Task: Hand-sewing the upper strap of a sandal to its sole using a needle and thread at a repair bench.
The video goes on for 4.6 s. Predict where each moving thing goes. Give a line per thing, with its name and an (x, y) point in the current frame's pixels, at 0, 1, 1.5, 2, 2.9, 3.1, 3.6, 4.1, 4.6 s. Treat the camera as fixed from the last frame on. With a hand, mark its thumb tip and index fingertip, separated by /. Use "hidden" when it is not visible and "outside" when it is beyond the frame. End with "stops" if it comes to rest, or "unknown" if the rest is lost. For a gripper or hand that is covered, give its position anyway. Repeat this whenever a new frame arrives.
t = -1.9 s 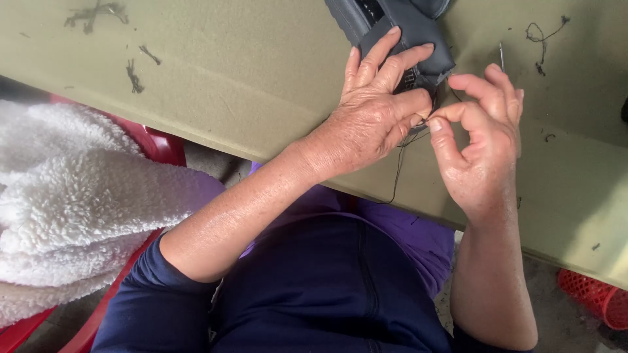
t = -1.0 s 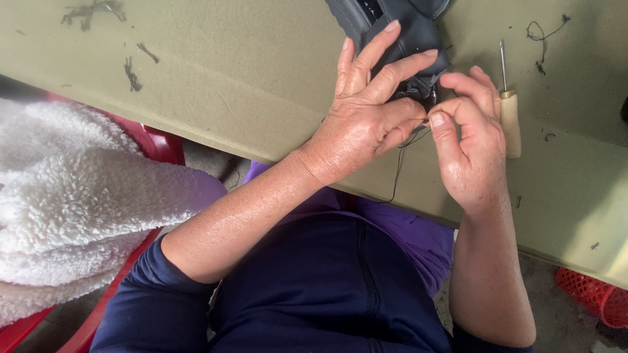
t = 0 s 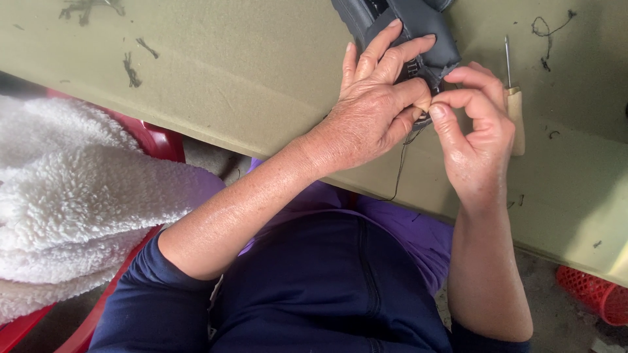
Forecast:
black sewing thread: (428, 112) (428, 128) (431, 120) (434, 106) (431, 118) (431, 117) (430, 119) (438, 116) (443, 112)
left hand: (407, 109)/(412, 122) (421, 110)/(415, 121) (423, 112)/(419, 118) (425, 111)/(418, 124) (421, 108)/(414, 120) (427, 111)/(417, 121) (424, 109)/(413, 112) (423, 106)/(413, 111) (436, 103)/(427, 108)
right hand: (435, 101)/(435, 104) (431, 128)/(433, 132) (432, 121)/(436, 123) (442, 94)/(441, 97) (442, 116)/(438, 125) (448, 117)/(441, 130) (440, 120)/(438, 126) (449, 114)/(446, 119) (491, 115)/(494, 107)

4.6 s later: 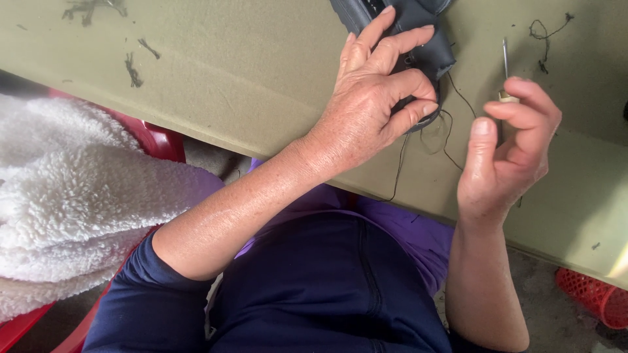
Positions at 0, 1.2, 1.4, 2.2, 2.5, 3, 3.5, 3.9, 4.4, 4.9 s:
black sewing thread: (440, 114) (418, 127) (419, 128) (421, 127) (415, 122) (420, 116) (431, 120) (434, 118) (434, 111) (442, 111)
left hand: (433, 105)/(424, 109) (418, 121)/(416, 119) (419, 121)/(418, 126) (424, 125)/(426, 129) (418, 113)/(413, 119) (419, 115)/(414, 118) (429, 135)/(425, 120) (420, 121)/(418, 127) stops
right hand: (487, 116)/(490, 109) (419, 125)/(430, 144) (412, 129)/(425, 144) (411, 126)/(424, 140) (405, 127)/(419, 126) (415, 113)/(426, 119) (441, 106)/(441, 122) (444, 107)/(449, 118) (443, 94)/(449, 117) (463, 93)/(449, 123)

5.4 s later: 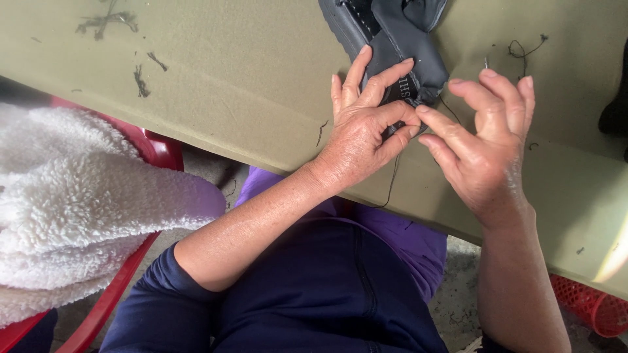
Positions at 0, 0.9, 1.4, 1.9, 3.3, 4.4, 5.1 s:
left hand: (413, 128)/(408, 136) (401, 134)/(415, 131) (415, 129)/(414, 134) (417, 129)/(411, 132) (413, 132)/(414, 128) (418, 124)/(412, 131) (400, 134)/(410, 132)
right hand: (417, 129)/(421, 113) (428, 117)/(435, 123) (431, 108)/(439, 123) (433, 105)/(441, 136) (429, 115)/(435, 134) (417, 123)/(426, 125) (435, 114)/(435, 133)

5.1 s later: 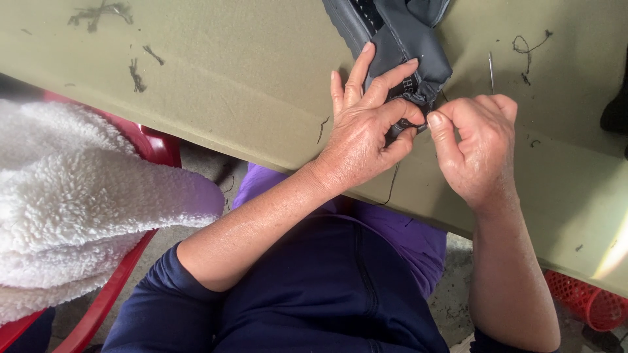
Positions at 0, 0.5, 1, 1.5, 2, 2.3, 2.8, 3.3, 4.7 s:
left hand: (403, 132)/(414, 130) (404, 132)/(415, 130) (417, 121)/(414, 130) (409, 114)/(409, 125) (393, 113)/(407, 116) (378, 112)/(406, 111) (415, 127)/(417, 127) (417, 123)/(413, 126) (397, 112)/(418, 99)
right hand: (439, 112)/(438, 131) (438, 108)/(436, 147) (447, 106)/(444, 139) (436, 116)/(437, 118) (438, 114)/(434, 119) (441, 112)/(437, 117) (439, 114)/(434, 119) (438, 130)/(432, 118) (428, 121)/(431, 125)

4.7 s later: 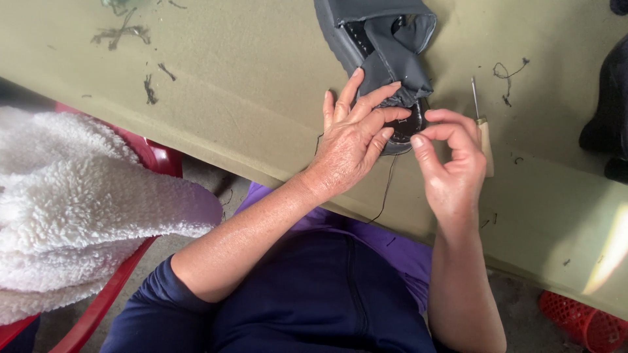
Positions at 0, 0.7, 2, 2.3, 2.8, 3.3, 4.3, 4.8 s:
black sewing thread: (415, 136) (418, 142) (420, 142) (421, 139) (423, 137) (417, 143) (424, 139) (429, 137)
left hand: (389, 126)/(408, 116) (390, 131)/(401, 119) (407, 146)/(413, 149) (417, 141)/(418, 143) (409, 140)/(404, 147) (413, 142)/(403, 147) (414, 142)/(413, 144) (415, 138)/(414, 140)
right hand: (417, 136)/(420, 139) (394, 147)/(421, 111) (432, 133)/(432, 151) (429, 129)/(430, 148) (434, 121)/(435, 153) (416, 144)/(421, 135) (436, 126)/(431, 158) (436, 138)/(449, 135)

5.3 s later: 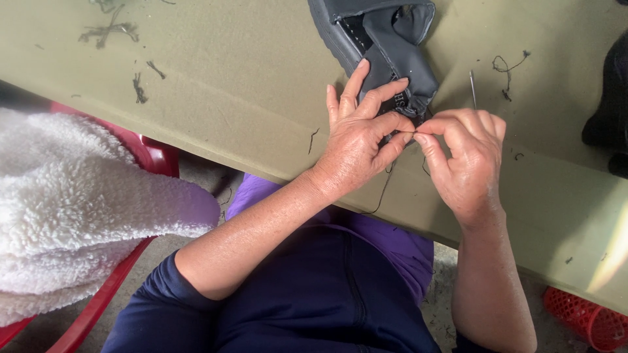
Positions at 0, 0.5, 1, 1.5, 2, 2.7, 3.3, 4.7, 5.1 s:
black sewing thread: (415, 132) (417, 135) (419, 137) (409, 144) (415, 140) (421, 132) (418, 134) (417, 134) (420, 130)
left hand: (412, 134)/(406, 137) (400, 141)/(408, 139) (401, 140)/(405, 136) (392, 144)/(396, 136) (400, 145)/(405, 134) (407, 133)/(405, 137) stops
right hand: (415, 131)/(422, 133) (428, 127)/(430, 146) (429, 125)/(424, 147) (418, 138)/(409, 163) (424, 131)/(409, 160) (439, 123)/(433, 156) (424, 129)/(424, 132) (423, 143)/(423, 139) (431, 121)/(429, 130)

